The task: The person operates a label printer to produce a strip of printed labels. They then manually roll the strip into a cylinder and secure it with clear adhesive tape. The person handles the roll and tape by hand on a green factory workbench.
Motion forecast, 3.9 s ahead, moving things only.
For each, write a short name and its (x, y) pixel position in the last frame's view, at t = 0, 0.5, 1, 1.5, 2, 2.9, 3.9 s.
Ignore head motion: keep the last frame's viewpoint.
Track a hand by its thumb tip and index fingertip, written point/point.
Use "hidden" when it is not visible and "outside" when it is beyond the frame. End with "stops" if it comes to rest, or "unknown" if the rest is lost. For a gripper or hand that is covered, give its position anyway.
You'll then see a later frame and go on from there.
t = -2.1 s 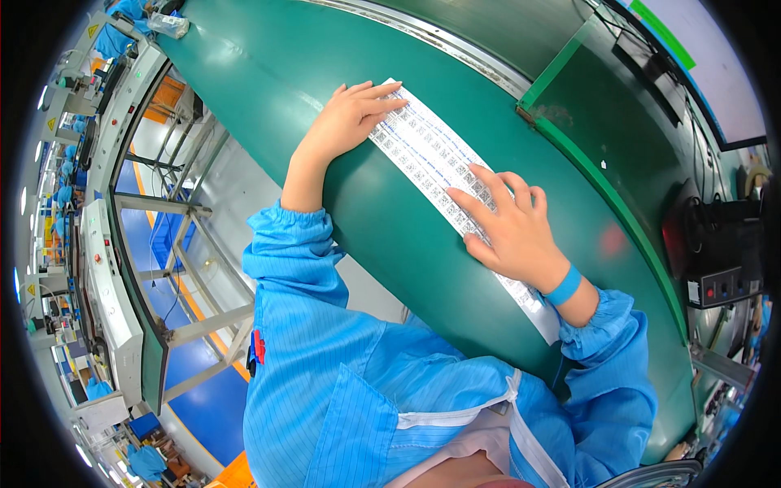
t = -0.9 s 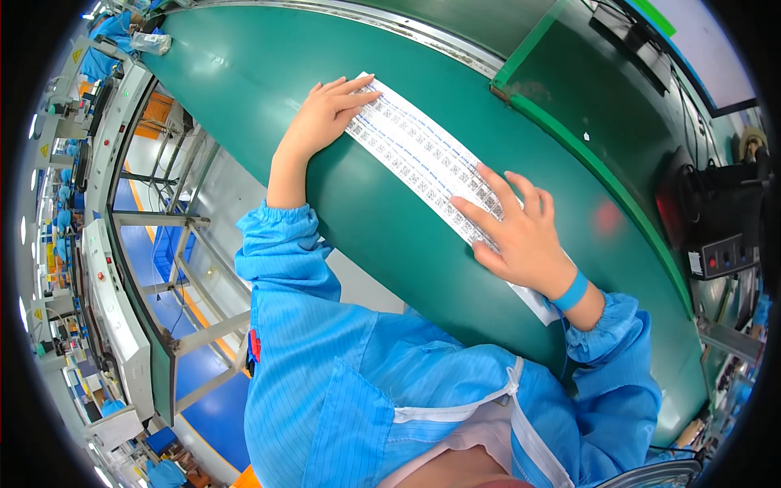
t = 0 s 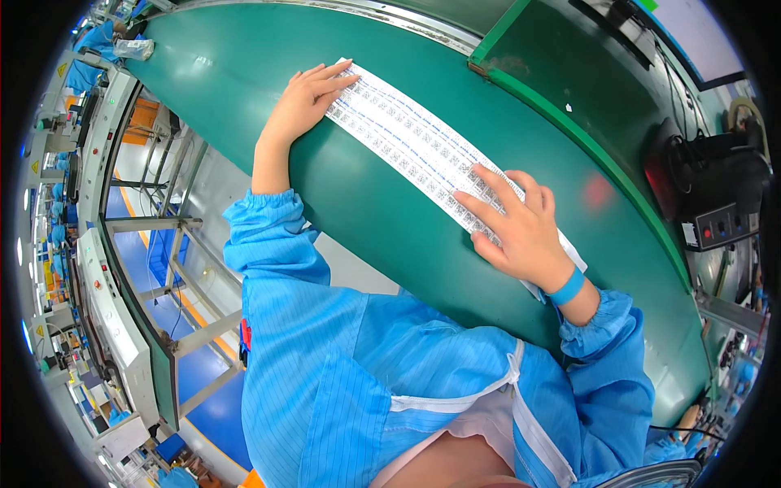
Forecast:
white printed label strip: (439, 162) (443, 166) (447, 168) (452, 175) (453, 176) (456, 178) (520, 224)
left hand: (334, 91)/(354, 77) (333, 92)/(353, 76) (407, 116)/(414, 71) (454, 167)/(463, 103) unknown
right hand: (482, 230)/(464, 202) (490, 235)/(475, 210) (488, 234)/(474, 211) (493, 250)/(480, 220) (496, 256)/(489, 226) (509, 269)/(500, 240) (531, 282)/(556, 243)

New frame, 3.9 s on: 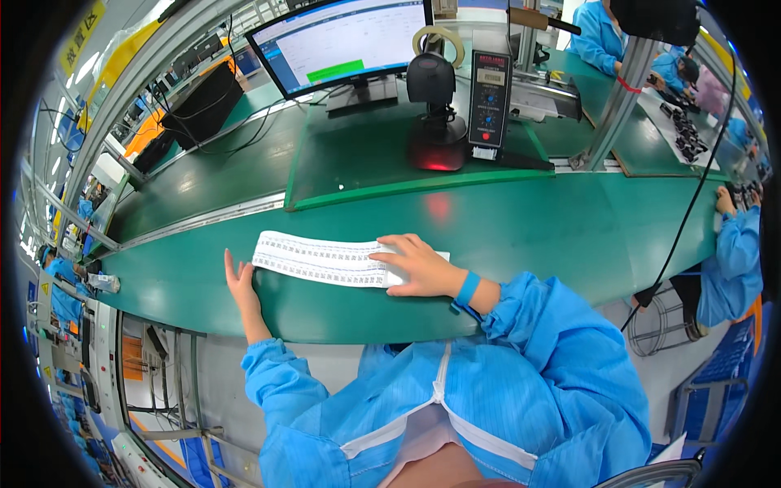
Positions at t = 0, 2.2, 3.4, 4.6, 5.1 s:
white printed label strip: (345, 262) hidden (369, 219) (392, 203) (391, 206)
brown cardboard tube core: (528, 18) (534, 107) (363, 187) hidden hidden
right hand: (393, 289)/(374, 254) (548, 167)/(574, 90) (376, 203)/(373, 172) (408, 233)/(394, 173) (408, 239)/(396, 178)

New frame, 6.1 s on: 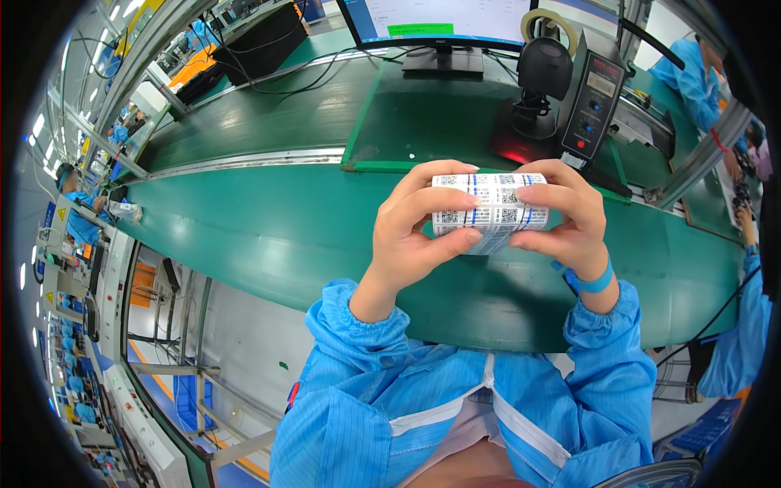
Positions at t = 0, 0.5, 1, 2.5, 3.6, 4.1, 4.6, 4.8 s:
right hand: (505, 250)/(518, 190) (516, 233)/(522, 176) (515, 243)/(525, 174) (512, 248)/(522, 185) (508, 251)/(515, 196) (508, 248)/(516, 189) (510, 247)/(521, 170) (508, 244)/(521, 180)

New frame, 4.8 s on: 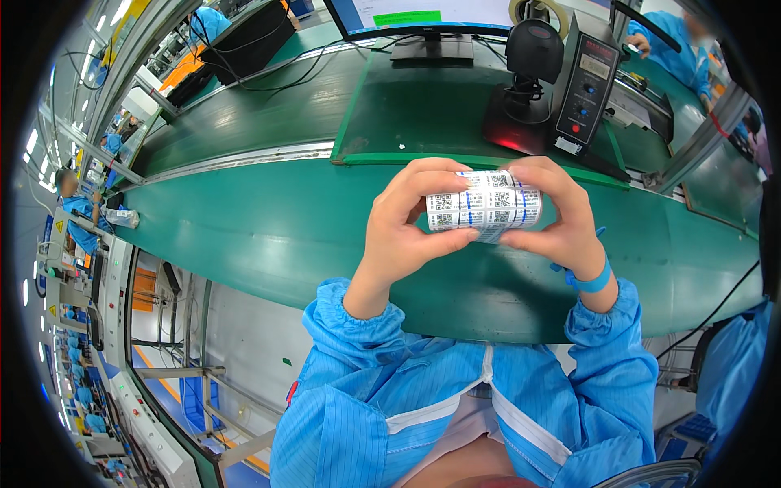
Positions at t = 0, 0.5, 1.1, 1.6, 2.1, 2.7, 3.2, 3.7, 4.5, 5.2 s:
left hand: (473, 236)/(464, 185) (478, 243)/(470, 186) (474, 243)/(471, 190) (477, 247)/(472, 188) (476, 241)/(472, 190) stops
right hand: (501, 236)/(511, 168) (505, 240)/(511, 172) (506, 244)/(512, 177) (505, 243)/(511, 181) (503, 243)/(510, 186) (506, 243)/(514, 183) (503, 246)/(509, 188) (507, 246)/(515, 182) (510, 252)/(522, 192) (506, 249)/(518, 196)

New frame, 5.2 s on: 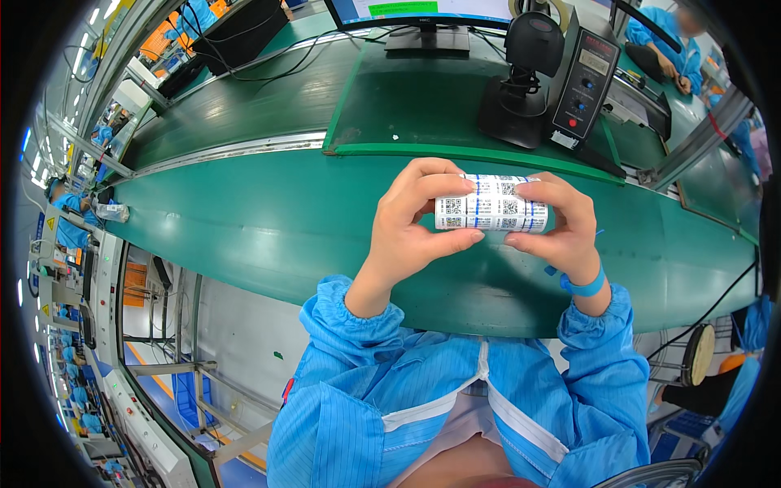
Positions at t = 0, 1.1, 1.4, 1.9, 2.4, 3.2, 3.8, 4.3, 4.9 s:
white printed label strip: (492, 204) (487, 204) (486, 202) (488, 205) (485, 212) (320, 307) (328, 282) (331, 280) (330, 273)
left hand: (477, 238)/(470, 187) (471, 235)/(467, 198) (469, 236)/(464, 194) (471, 240)/(469, 201) (468, 248)/(460, 199) (328, 330)/(296, 318) (338, 311)/(297, 281) (341, 310)/(302, 283) (338, 301)/(307, 281)
right hand: (503, 242)/(517, 188) (503, 240)/(514, 179) (497, 236)/(510, 190) (501, 241)/(512, 184) (494, 246)/(504, 190) (352, 316)/(317, 265) (360, 294)/(332, 253) (367, 294)/(338, 252) (363, 289)/(333, 240)

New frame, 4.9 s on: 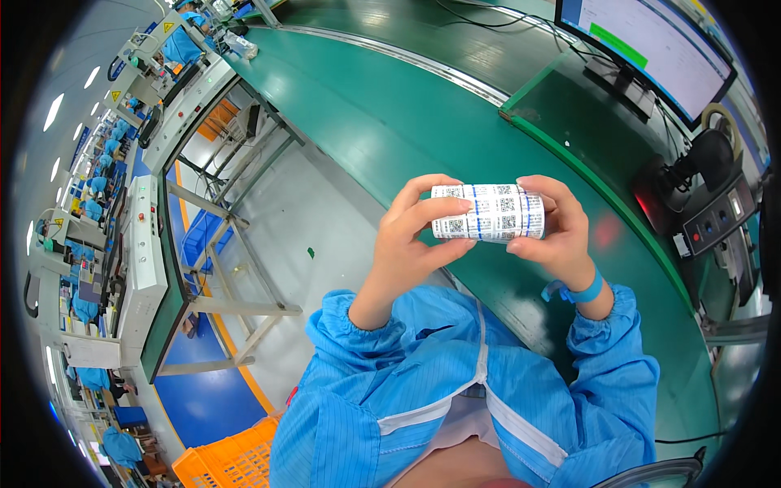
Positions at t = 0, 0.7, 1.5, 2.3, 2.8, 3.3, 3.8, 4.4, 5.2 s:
brown cardboard tube core: hidden hidden hidden hidden hidden (506, 211) (501, 221) (490, 192) (501, 201)
left hand: (467, 241)/(466, 204) (471, 237)/(465, 189) (477, 247)/(470, 197) (466, 235)/(468, 202) (465, 220)/(449, 162) (455, 215)/(450, 158) (464, 252)/(475, 195) (479, 239)/(459, 172) (458, 227)/(487, 199)
right hand: (505, 245)/(515, 187) (508, 234)/(517, 188) (507, 239)/(516, 189) (504, 235)/(516, 183) (498, 231)/(515, 185) (493, 238)/(513, 180) (509, 258)/(503, 181) (506, 225)/(515, 196) (514, 228)/(524, 207)

